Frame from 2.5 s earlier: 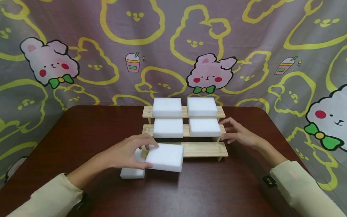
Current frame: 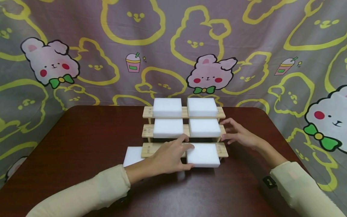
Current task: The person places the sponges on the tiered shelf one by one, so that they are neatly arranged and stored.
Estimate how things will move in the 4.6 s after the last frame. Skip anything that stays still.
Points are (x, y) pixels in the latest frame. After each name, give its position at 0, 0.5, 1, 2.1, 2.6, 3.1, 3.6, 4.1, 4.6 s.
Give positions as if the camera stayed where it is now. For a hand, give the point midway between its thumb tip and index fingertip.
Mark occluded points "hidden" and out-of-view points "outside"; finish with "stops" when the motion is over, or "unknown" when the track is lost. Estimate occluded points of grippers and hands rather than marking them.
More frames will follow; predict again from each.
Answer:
white rectangular sponge: (203, 155) (203, 155) (205, 152) (206, 147) stops
left hand: (194, 157) (193, 157) (195, 155) (197, 150) (197, 150) (186, 151) (162, 152) (141, 152) (136, 153)

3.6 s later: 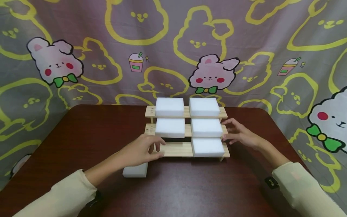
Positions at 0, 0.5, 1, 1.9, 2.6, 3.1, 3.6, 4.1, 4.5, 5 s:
white rectangular sponge: (137, 163) (137, 163) (136, 161) (126, 152) (125, 147) (125, 148) (124, 146) (126, 142) stops
left hand: (164, 151) (143, 151) (138, 152) (129, 146) (122, 151) (117, 152) (117, 150) (119, 146) stops

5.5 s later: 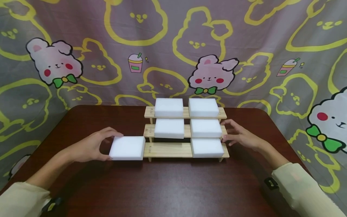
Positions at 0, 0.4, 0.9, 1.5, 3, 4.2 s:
white rectangular sponge: (127, 148) (131, 149) (139, 150) (147, 152) (161, 154) (167, 148)
left hand: (119, 148) (123, 150) (130, 152) (139, 153) (151, 157) (157, 151)

